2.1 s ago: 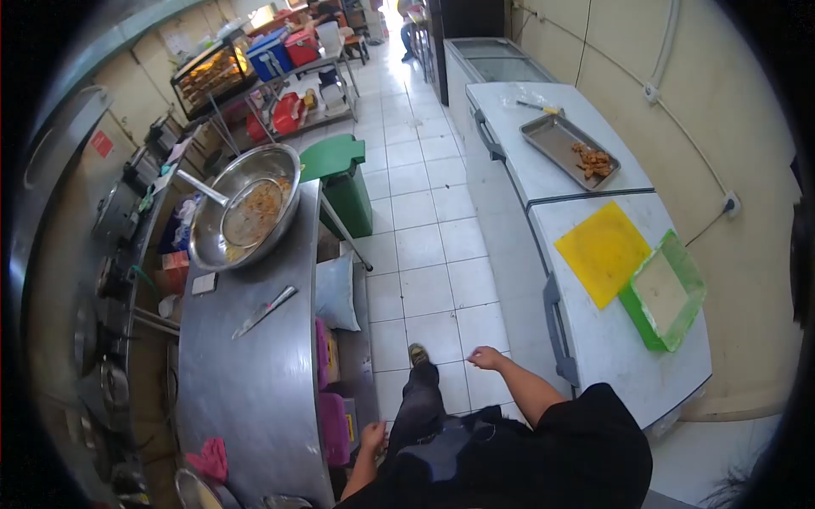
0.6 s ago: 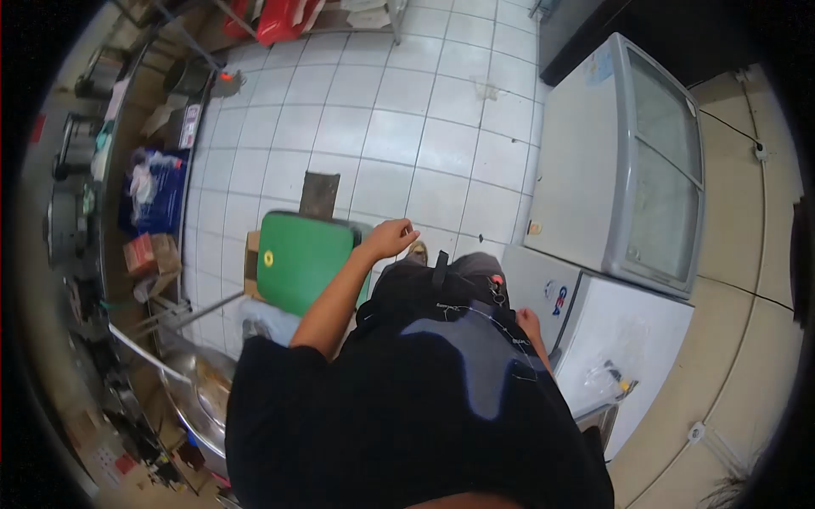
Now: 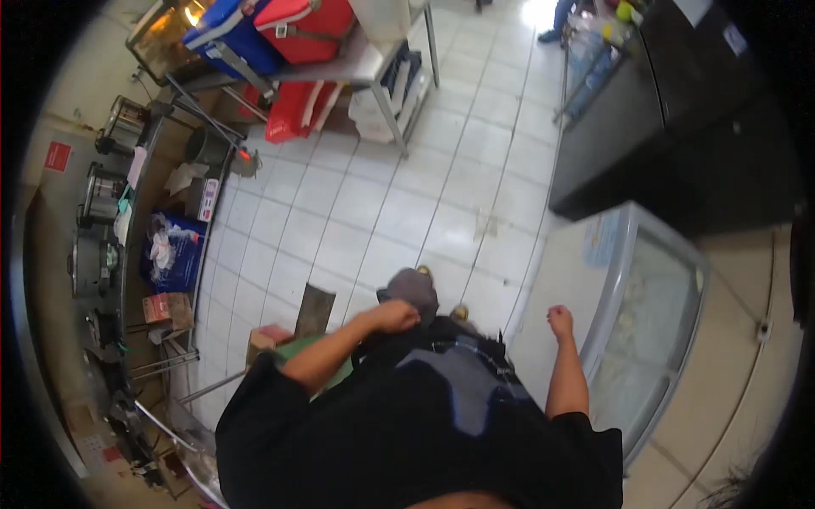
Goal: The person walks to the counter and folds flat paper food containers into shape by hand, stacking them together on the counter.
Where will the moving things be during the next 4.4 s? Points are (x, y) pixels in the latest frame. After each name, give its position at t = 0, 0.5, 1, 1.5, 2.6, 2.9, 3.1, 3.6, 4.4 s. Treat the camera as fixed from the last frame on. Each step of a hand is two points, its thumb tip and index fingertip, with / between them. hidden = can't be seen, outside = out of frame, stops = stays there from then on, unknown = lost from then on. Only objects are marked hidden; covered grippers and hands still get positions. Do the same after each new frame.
left hand: (416, 315)/(410, 317) (442, 123)/(433, 131) (482, 82)/(471, 87) outside outside outside outside outside outside
right hand: (548, 310)/(547, 311) (531, 205)/(533, 221) (551, 75)/(552, 80) (538, 27)/(539, 30) outside outside outside outside outside

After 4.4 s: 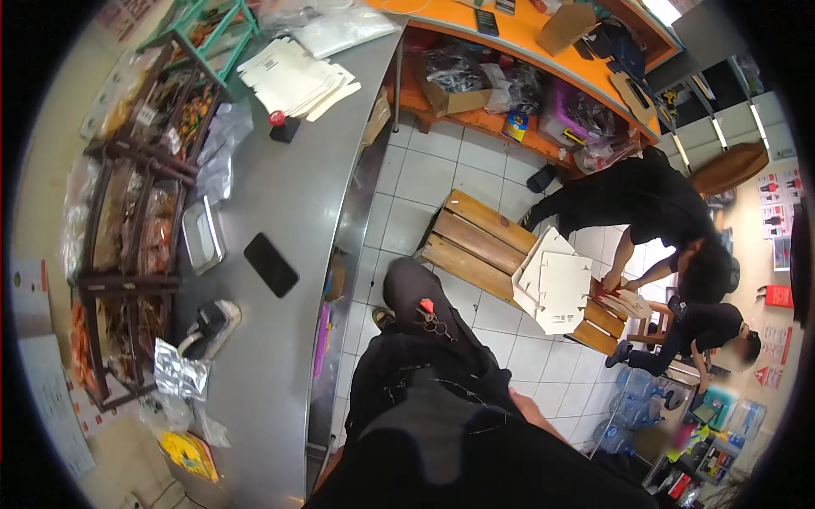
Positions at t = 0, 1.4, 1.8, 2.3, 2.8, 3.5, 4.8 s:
brown paper food container: hidden hidden hidden (628, 96) (629, 97) (622, 87) (584, 24)
left hand: (339, 427)/(346, 430) (398, 204)/(403, 214) (421, 157)/(424, 168) (429, 79)/(430, 89) (443, 52)/(441, 58) (432, 62)/(431, 70) (558, 16)/(559, 26)
right hand: (511, 387)/(498, 396) (515, 231)/(514, 234) (581, 85)/(583, 84) (602, 87)/(618, 91) (607, 94)/(616, 95) (618, 86)/(617, 84) (593, 46)/(605, 51)

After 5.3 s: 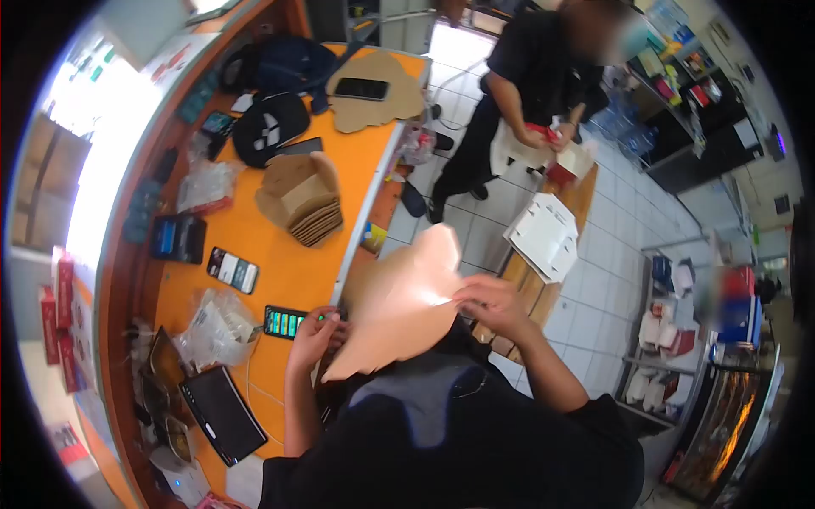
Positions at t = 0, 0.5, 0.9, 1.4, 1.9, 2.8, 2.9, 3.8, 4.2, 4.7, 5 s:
brown paper food container: (397, 305) (355, 311) (343, 318) (363, 311) (392, 279) (404, 303) (411, 321) (410, 355) (427, 345) (423, 372) (421, 390)
left hand: (337, 318)/(337, 311) (388, 347)/(386, 323) (364, 360)/(360, 347) (323, 332)/(333, 314) (371, 328)/(384, 318) (416, 357)/(415, 341) (414, 366)/(412, 349) (404, 356)/(404, 341) (400, 348)/(397, 331) (410, 371)/(431, 329) (418, 384)/(433, 352)
right hand: (461, 308)/(459, 297) (403, 341)/(393, 324) (386, 353)/(376, 345) (368, 372)/(369, 363) (413, 333)/(428, 331) (430, 346)/(435, 304) (440, 346)/(440, 318) (426, 358)/(417, 345) (434, 350)/(429, 343) (455, 339)/(454, 321) (460, 368)/(441, 373)

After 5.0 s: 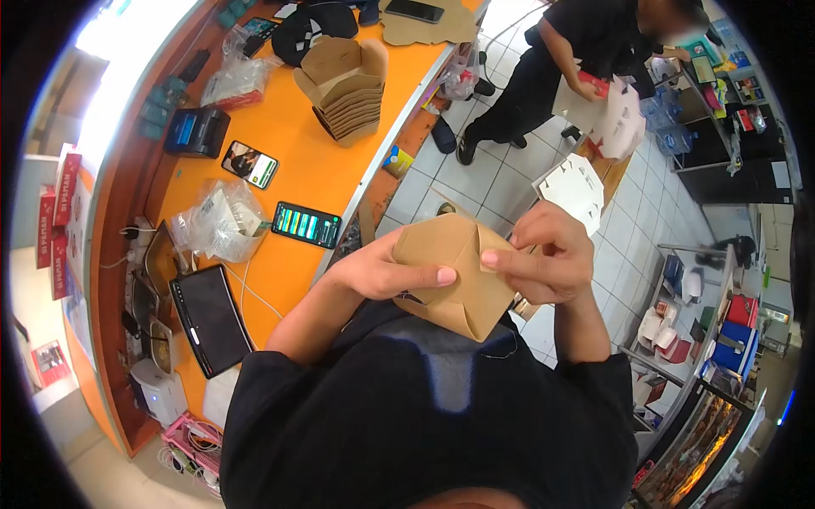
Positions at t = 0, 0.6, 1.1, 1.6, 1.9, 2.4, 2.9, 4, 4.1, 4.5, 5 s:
brown paper food container: (458, 274) (457, 270) (416, 214) (431, 229) (441, 221) (439, 233) (425, 195) (442, 162) (441, 167) (433, 185) (429, 213)
left hand: (451, 272)/(469, 243) (448, 261)/(477, 247) (445, 294)/(474, 285) (426, 319)/(448, 316) (413, 323)/(448, 295) (444, 262)/(444, 241) (420, 242)/(421, 229) (416, 193)/(428, 168) (418, 194)/(439, 171) (449, 242)/(447, 234) (432, 275)/(438, 247)
right hand: (502, 261)/(488, 253) (503, 286)/(464, 193) (478, 301)/(453, 167) (500, 254)/(486, 214) (514, 242)/(511, 221) (465, 262)/(461, 238) (462, 241)/(456, 231) (466, 209)/(486, 206) (464, 216)/(492, 187) (452, 244)/(481, 181) (472, 253)/(475, 238)

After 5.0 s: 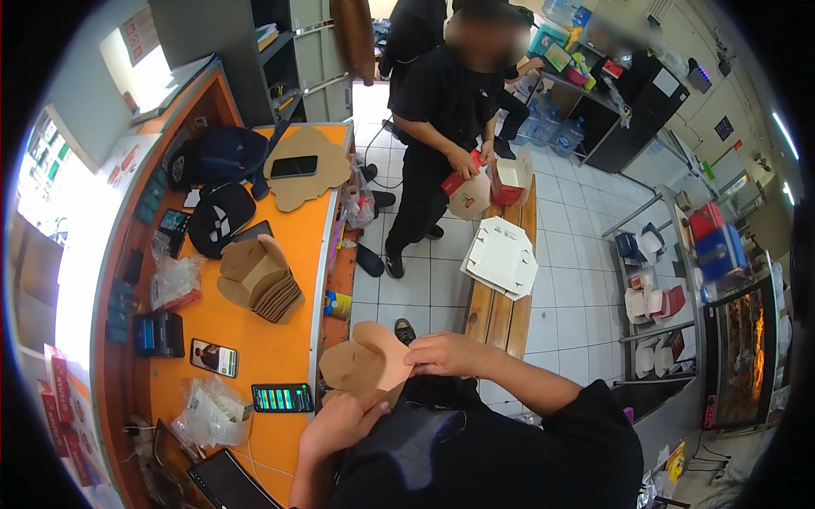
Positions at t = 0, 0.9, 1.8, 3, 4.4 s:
brown paper food container: (365, 365) (351, 396) (367, 412) (359, 303) (250, 232)
left hand: (388, 411)/(384, 387) (357, 397)/(351, 392) (369, 429)/(373, 401) (370, 343)/(360, 311) (275, 282)/(207, 232)
right hand: (413, 379)/(411, 366) (370, 391)/(365, 383) (390, 398)/(372, 406) (403, 330)/(357, 257) (295, 270)/(255, 173)

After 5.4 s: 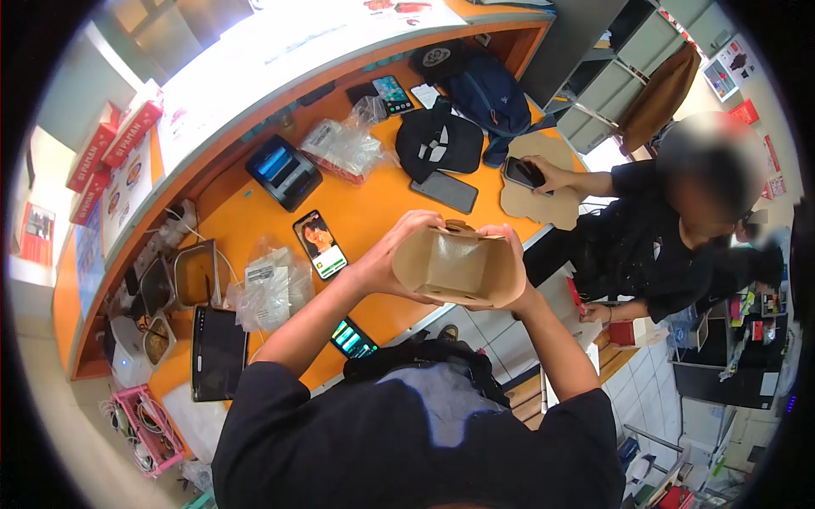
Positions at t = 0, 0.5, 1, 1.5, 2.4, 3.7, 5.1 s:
brown paper food container: (458, 265) (472, 244) (471, 247) (464, 249) (456, 232) (427, 254) (427, 254)
stack of folded brown containers: (458, 282) (462, 276) (457, 280) (451, 278) (449, 258) (437, 260) (437, 260)
flat brown paper container blank: (540, 186) (540, 186) (540, 186) (540, 186) (540, 186) (533, 187) (550, 279)
left hand: (436, 298)/(444, 223) (447, 287)/(448, 206) (449, 280)/(453, 212) (453, 266)/(448, 217) (449, 247)/(434, 213) (530, 305)/(528, 295) (516, 273)/(518, 269)
right hand: (463, 306)/(491, 228) (476, 301)/(494, 215) (485, 291)/(502, 223) (498, 251)/(496, 225) (499, 222)/(488, 206) (536, 227)/(544, 200) (587, 282)/(588, 277)

